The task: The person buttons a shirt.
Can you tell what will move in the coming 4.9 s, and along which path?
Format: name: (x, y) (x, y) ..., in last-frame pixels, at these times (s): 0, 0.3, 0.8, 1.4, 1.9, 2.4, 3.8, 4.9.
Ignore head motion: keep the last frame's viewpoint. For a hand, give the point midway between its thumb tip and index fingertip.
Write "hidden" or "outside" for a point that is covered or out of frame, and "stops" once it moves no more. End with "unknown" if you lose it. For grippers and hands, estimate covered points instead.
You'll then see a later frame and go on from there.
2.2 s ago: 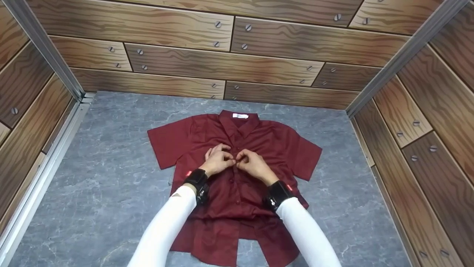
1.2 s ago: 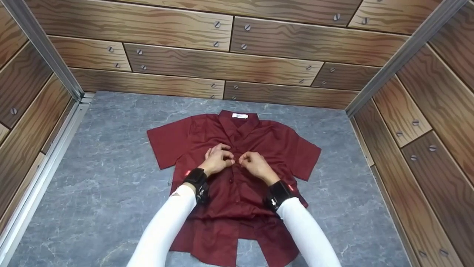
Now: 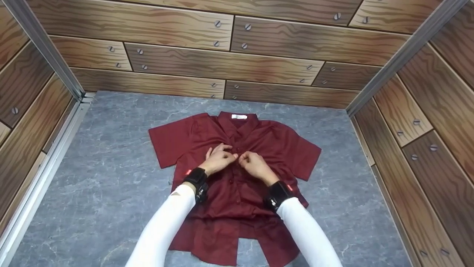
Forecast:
left hand: (242, 164) (242, 157) (243, 157) (226, 164) unknown
right hand: (247, 165) (247, 169) (245, 179) (262, 169) unknown

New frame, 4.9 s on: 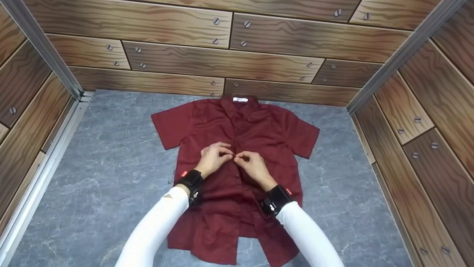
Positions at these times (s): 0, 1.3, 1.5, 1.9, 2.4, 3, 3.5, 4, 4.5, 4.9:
right hand: (243, 161) (249, 159) (247, 162) (249, 167) (255, 168) (249, 163) (248, 164) stops

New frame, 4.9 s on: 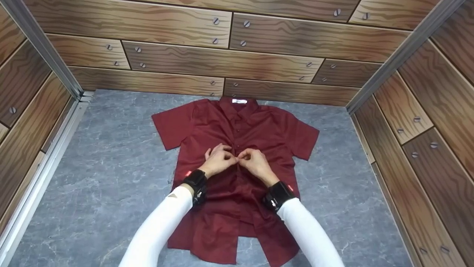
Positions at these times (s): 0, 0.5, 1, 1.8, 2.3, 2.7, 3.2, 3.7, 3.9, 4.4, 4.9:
dark red short-sleeved shirt: (237, 170) (236, 170) (237, 171) (236, 170) (237, 170) (237, 171) (235, 171) (235, 171) (235, 171) (236, 171) (237, 158)
left hand: (243, 165) (242, 165) (240, 166) (242, 166) (242, 165) (238, 162) (210, 157) (186, 167) (185, 172) (189, 167) (186, 139)
right hand: (245, 163) (246, 162) (248, 164) (247, 164) (247, 167) (251, 165) (245, 175) (292, 167) (298, 178) (297, 172) (305, 145)

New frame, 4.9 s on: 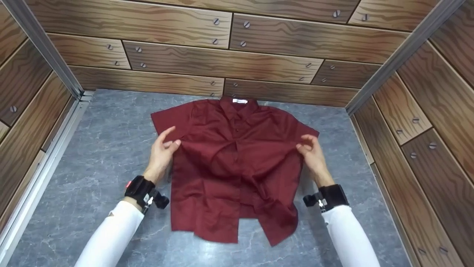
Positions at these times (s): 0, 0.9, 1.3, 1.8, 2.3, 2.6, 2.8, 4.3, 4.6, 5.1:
left hand: (186, 139) (189, 140) (192, 150) (192, 156) (191, 144) (193, 145) (195, 148) (236, 196) (239, 200) (235, 171)
right hand: (304, 145) (304, 144) (298, 154) (301, 160) (296, 150) (294, 149) (293, 151) (253, 191) (252, 189) (253, 163)

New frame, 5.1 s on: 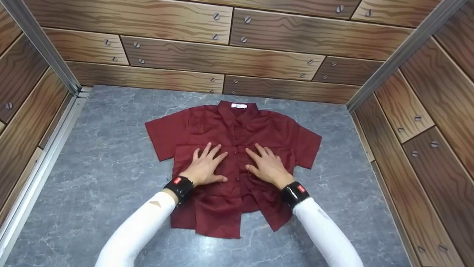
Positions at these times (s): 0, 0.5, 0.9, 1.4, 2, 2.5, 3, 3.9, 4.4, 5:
dark red short-sleeved shirt: (236, 160) (236, 155) (236, 154) (235, 155) (235, 152) (235, 153) (235, 154) (235, 154) (235, 138) (235, 136)
left hand: (235, 168) (234, 162) (233, 162) (236, 160) (247, 162) (237, 163) (190, 173) (191, 175) (188, 120) (211, 136)
right hand: (253, 160) (256, 176) (259, 183) (249, 185) (248, 169) (288, 177) (289, 182) (281, 174) (289, 136) (285, 135)

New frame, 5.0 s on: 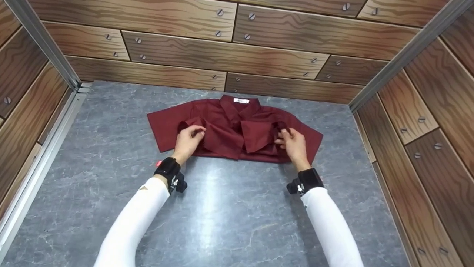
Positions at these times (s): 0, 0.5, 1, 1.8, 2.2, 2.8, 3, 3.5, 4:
dark red short-sleeved shirt: (236, 134) (237, 137) (236, 150) (236, 161) (237, 159) (237, 162) stops
left hand: (212, 134) (205, 135) (203, 174) (224, 175) (225, 175) (232, 164) (241, 157) stops
right hand: (287, 134) (298, 143) (300, 174) (260, 172) (261, 172) (257, 160) (251, 155) stops

